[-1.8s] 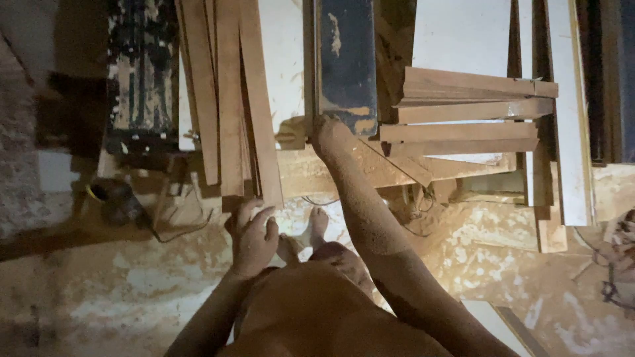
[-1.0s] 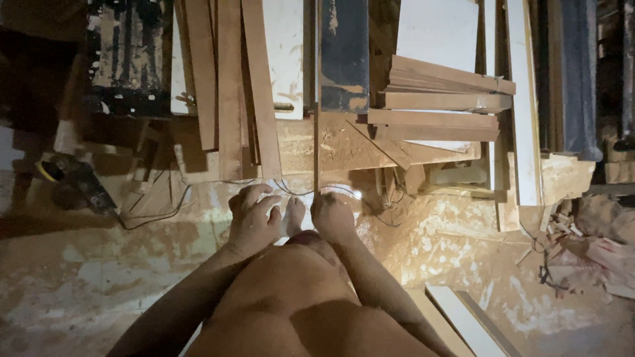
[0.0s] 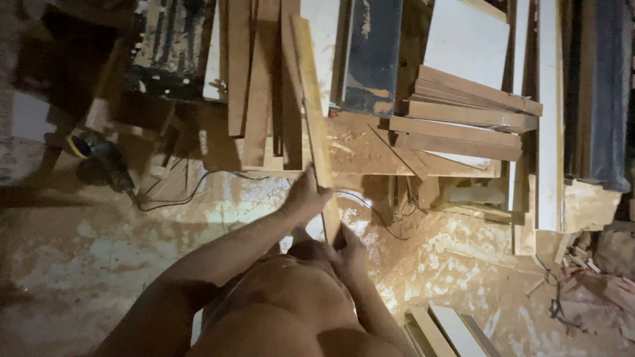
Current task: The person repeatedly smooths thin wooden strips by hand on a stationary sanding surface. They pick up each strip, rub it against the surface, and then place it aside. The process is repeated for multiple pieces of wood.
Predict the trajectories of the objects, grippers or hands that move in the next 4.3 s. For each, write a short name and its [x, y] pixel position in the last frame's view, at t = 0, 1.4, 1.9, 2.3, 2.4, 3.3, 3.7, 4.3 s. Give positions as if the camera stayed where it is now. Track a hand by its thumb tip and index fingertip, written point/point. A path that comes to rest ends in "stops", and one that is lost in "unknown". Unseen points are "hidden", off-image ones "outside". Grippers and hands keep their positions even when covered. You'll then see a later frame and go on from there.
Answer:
yellowish wooden strip: [316, 129] [288, 42] [300, 43] [291, 38] [286, 40] [281, 61] [277, 78] [277, 78]
bunch of brown wooden strips: [253, 74] [239, 47] [221, 37] [233, 32] [244, 35] [251, 40] stops
left hand: [333, 190]/[326, 170] [266, 110]/[231, 114] [247, 112]/[239, 116] [257, 113]/[257, 111] [266, 110]/[266, 112] [257, 92]/[232, 73] [265, 90]/[232, 69] [263, 90]/[249, 85]
right hand: [321, 241]/[339, 221] [283, 111]/[300, 93] [296, 108]/[310, 95] [288, 103]/[301, 88] [283, 103]/[292, 91] [296, 114]/[305, 93] [325, 164]/[325, 147] [370, 197]/[374, 187]

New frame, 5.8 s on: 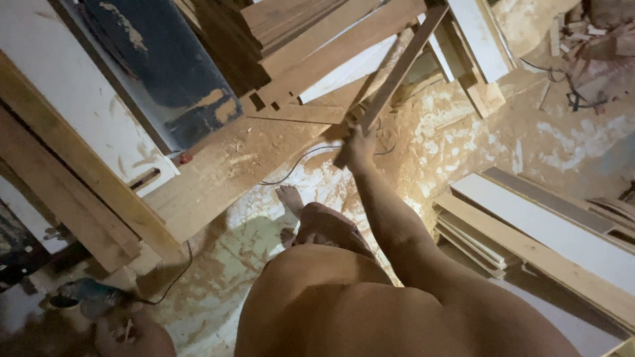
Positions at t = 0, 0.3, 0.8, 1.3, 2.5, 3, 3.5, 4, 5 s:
thin brown wooden strip: [391, 84] [387, 121] [269, 209] [226, 228] [185, 180] [169, 157] [135, 148] [116, 118] [105, 105]
left hand: [138, 306]/[104, 319] [195, 308]/[176, 300] [304, 244]/[297, 231] [247, 223]/[238, 209] [211, 172]/[209, 174] [200, 158]/[198, 165] [229, 229]/[196, 208] [230, 218]/[204, 187] [213, 204]/[195, 173]
right hand: [356, 126]/[356, 124] [379, 192]/[367, 203] [306, 273]/[320, 240] [273, 264]/[270, 234] [232, 229]/[217, 210] [224, 205]/[215, 188] [210, 197]/[201, 181] [182, 178]/[169, 164] [181, 178]/[179, 181]

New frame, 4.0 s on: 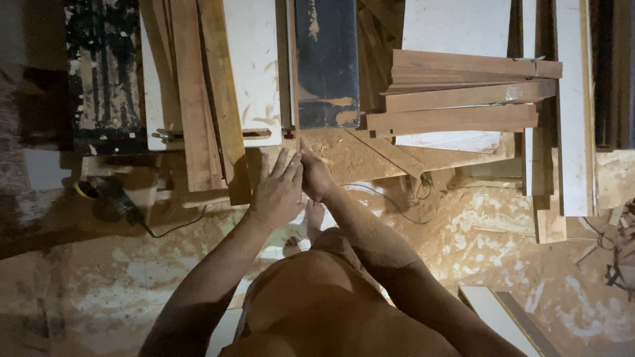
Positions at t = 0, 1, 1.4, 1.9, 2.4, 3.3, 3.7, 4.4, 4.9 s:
thin brown wooden strip: [295, 79] [294, 66] [291, 65] [292, 62] [290, 54] [292, 43] [293, 38] [294, 39] [293, 58]
left hand: [304, 203]/[300, 166] [298, 184]/[299, 151] [296, 163]/[297, 139] [300, 144]/[296, 121] [298, 123]/[292, 107] [291, 91]/[293, 84] [291, 83]/[292, 77] [296, 104]/[294, 87] [297, 141]/[295, 124]
right hand: [292, 150]/[285, 132] [295, 149]/[285, 150] [294, 146]/[291, 144] [304, 149]/[303, 137] [322, 190]/[319, 178] [345, 200]/[344, 192] [313, 145]/[311, 131] [298, 112]/[285, 108] [300, 151]/[291, 144]

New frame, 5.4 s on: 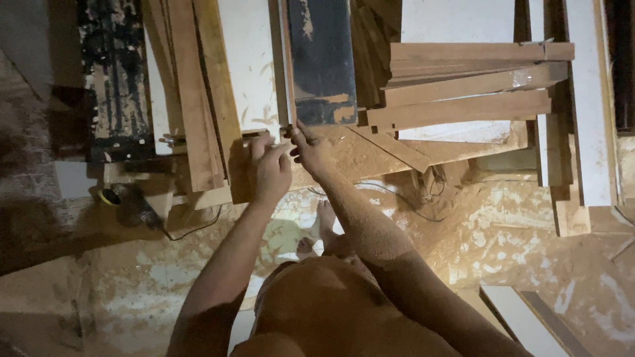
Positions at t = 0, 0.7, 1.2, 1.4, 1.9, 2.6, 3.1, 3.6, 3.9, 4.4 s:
thin brown wooden strip: [289, 67] [293, 118] [297, 181] [300, 203] [326, 199] [304, 179] [301, 150] [297, 125] [292, 104] [292, 77]
left hand: [286, 156]/[289, 149] [288, 237]/[291, 233] [291, 228]/[300, 215] [304, 226]/[315, 214] [345, 244]/[331, 198] [312, 174]/[307, 174] [307, 151]/[303, 156] [307, 159]/[290, 151] [304, 210]/[296, 178] [305, 226]/[298, 182]
right hand: [292, 126]/[295, 122] [299, 195]/[298, 196] [308, 276]/[307, 275] [314, 306]/[311, 302] [339, 289]/[355, 254] [307, 230]/[309, 210] [303, 203]/[306, 187] [301, 181]/[295, 177] [296, 172]/[298, 158] [296, 150]/[299, 138]

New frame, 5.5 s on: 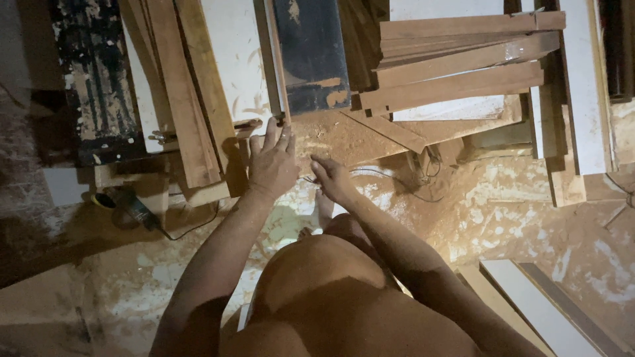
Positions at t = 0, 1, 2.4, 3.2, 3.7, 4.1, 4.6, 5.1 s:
thin brown wooden strip: [280, 64] [274, 41] [272, 31] [275, 35] [278, 45] [275, 31] [282, 71] [289, 130]
left hand: [299, 167]/[292, 137] [283, 100]/[281, 87] [281, 82]/[280, 68] [291, 89]/[284, 90] [300, 169]/[298, 172] [266, 242]/[263, 246] [252, 252]/[253, 255] [289, 247]/[283, 242]
right hand: [314, 161]/[311, 154] [339, 181]/[341, 177] [334, 178]/[333, 171] [279, 77]/[277, 94] [291, 92]/[296, 92] [288, 94]/[294, 105] [298, 151]/[303, 154] [308, 228]/[319, 228]

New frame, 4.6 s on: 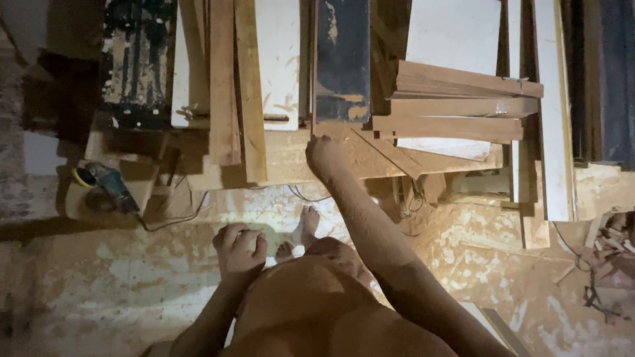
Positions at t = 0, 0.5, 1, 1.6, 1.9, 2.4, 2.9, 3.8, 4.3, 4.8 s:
thin brown wooden strip: [314, 74] [313, 124] [321, 159] [259, 95] [251, 78] [237, 80] stops
thin brown wooden strip: [447, 127] [447, 127] [447, 127] [447, 127] [447, 127] [447, 127] [453, 127] [457, 130] [455, 148] [429, 181]
left hand: [258, 233]/[258, 235] [292, 235]/[285, 231] [317, 249]/[319, 241] [260, 220]/[244, 210] [245, 190]/[206, 174] [266, 119]/[200, 89] [260, 117]/[205, 77] [234, 172]/[191, 165] [215, 246]/[162, 243] [311, 264]/[291, 238]
right hand: [313, 149]/[316, 153] [310, 223]/[319, 226] [310, 279]/[321, 262] [276, 184]/[291, 162] [254, 170]/[268, 147] [389, 167]/[388, 168] [393, 121]/[412, 139] [393, 132]/[406, 118] [411, 160]/[433, 161] [371, 258]/[382, 242]

